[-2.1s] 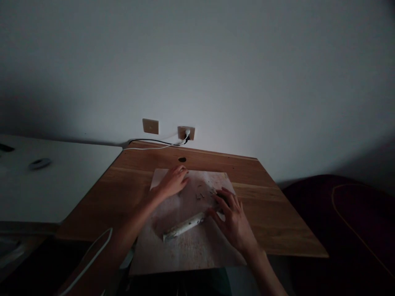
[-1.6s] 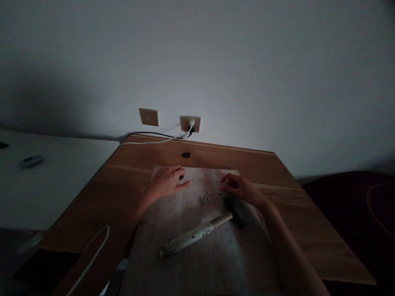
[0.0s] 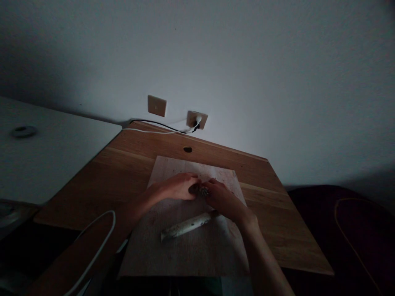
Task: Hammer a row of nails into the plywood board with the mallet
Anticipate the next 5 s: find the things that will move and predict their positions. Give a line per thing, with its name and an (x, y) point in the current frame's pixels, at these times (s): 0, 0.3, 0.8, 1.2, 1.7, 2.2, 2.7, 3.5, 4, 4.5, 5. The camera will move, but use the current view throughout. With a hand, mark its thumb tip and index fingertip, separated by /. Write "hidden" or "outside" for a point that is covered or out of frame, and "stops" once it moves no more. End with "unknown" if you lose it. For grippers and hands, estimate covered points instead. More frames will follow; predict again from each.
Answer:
left hand: (192, 194)/(196, 192) (193, 193)/(194, 195) (197, 196)/(199, 196) (199, 195)/(203, 197) (199, 195)/(201, 197) (201, 197)/(204, 196) (200, 197)/(205, 197) (200, 196)/(203, 196) (195, 195)/(200, 198) (196, 194)/(199, 195) (196, 195)/(203, 196)
right hand: (210, 195)/(199, 192) (209, 193)/(199, 194) (211, 191)/(202, 191) (209, 188)/(203, 193) (209, 188)/(203, 191) (213, 188)/(206, 188) (217, 194)/(209, 197) (218, 192)/(213, 193) (211, 197)/(209, 197) (215, 195)/(209, 196) (208, 198)/(206, 196)

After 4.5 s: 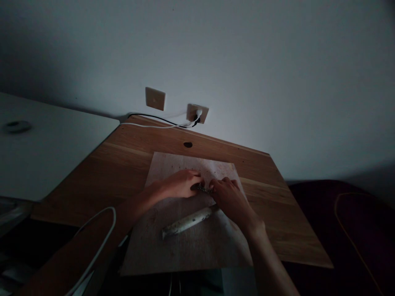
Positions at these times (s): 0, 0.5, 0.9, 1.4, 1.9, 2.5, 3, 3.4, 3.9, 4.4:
right hand: (216, 191)/(210, 191) (208, 194)/(207, 191) (209, 189)/(206, 192) (210, 189)/(205, 190) (209, 190)/(204, 191) (209, 190)/(203, 194) (208, 192)/(203, 197) (210, 192)/(204, 196) (208, 191)/(204, 195) (211, 191)/(206, 191)

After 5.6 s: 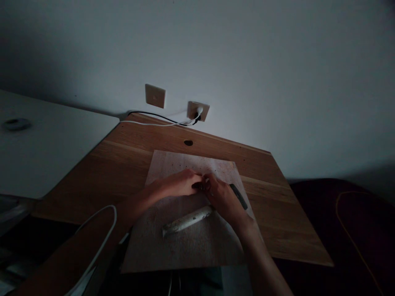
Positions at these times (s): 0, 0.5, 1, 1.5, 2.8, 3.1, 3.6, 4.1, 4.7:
right hand: (207, 188)/(202, 184) (213, 189)/(200, 185) (211, 189)/(201, 187) (210, 191)/(202, 193) (206, 192)/(203, 195) (205, 193)/(202, 194) (205, 195)/(202, 192) (206, 193)/(204, 196) (204, 192)/(198, 191)

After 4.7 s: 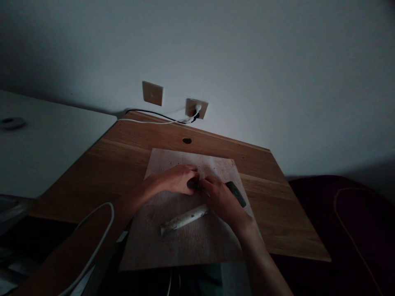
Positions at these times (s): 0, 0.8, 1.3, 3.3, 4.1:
square plywood board: (190, 200) (190, 200) (190, 200) (137, 170) (177, 197)
bunch of small metal nails: (198, 187) (197, 187) (185, 189) stops
left hand: (191, 190)/(193, 186) (190, 189)/(193, 186) (190, 183)/(195, 182) (66, 170)/(64, 169) (105, 214)/(107, 203)
right hand: (202, 190)/(196, 189) (203, 188)/(197, 189) (211, 189)/(204, 188) (187, 209)/(185, 196) (248, 222)/(248, 222)

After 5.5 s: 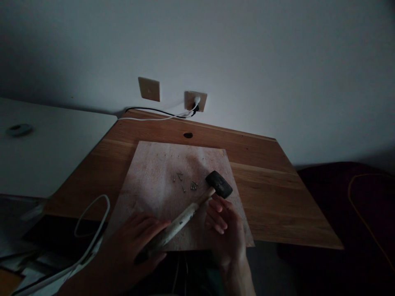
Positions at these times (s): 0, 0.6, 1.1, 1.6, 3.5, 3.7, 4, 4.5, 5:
rubber mallet with pale wooden handle: (194, 210) (202, 214) (215, 215) (216, 219) (306, 201) (317, 190) (334, 172) (267, 177) (264, 191)
left hand: (159, 247)/(169, 225) (151, 234)/(157, 216) (151, 231)/(154, 214) (151, 228)/(154, 212) (150, 229)/(153, 215) stops
right hand: (219, 199)/(221, 211) (232, 204)/(238, 214) (249, 212)/(258, 220) (252, 216)/(260, 222) (295, 202)/(302, 182) unknown

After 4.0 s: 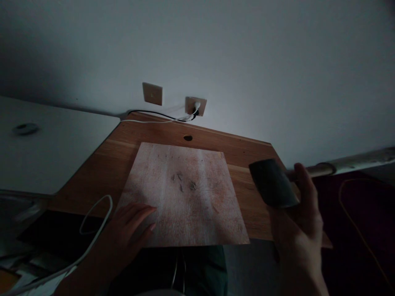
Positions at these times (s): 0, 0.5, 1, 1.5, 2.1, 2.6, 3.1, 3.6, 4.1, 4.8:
rubber mallet with pale wooden handle: (315, 171) (261, 177) (258, 191) (251, 191) (244, 191) (244, 191) (242, 197) stops
left hand: (152, 225)/(156, 212) (153, 226)/(156, 213) (152, 225)/(156, 212) (154, 224)/(158, 212) (174, 196)/(180, 185) (184, 188)/(189, 182) (187, 186)/(200, 183) (185, 191)/(194, 193) (189, 187)/(198, 189) (186, 182)/(194, 182)
right hand: (266, 201)/(296, 169) (236, 203)/(250, 182) (231, 200)/(248, 174) (228, 203)/(235, 178) (230, 205)/(222, 191) (234, 206)/(223, 192) (231, 200)/(224, 194) (230, 200)/(220, 194) stops

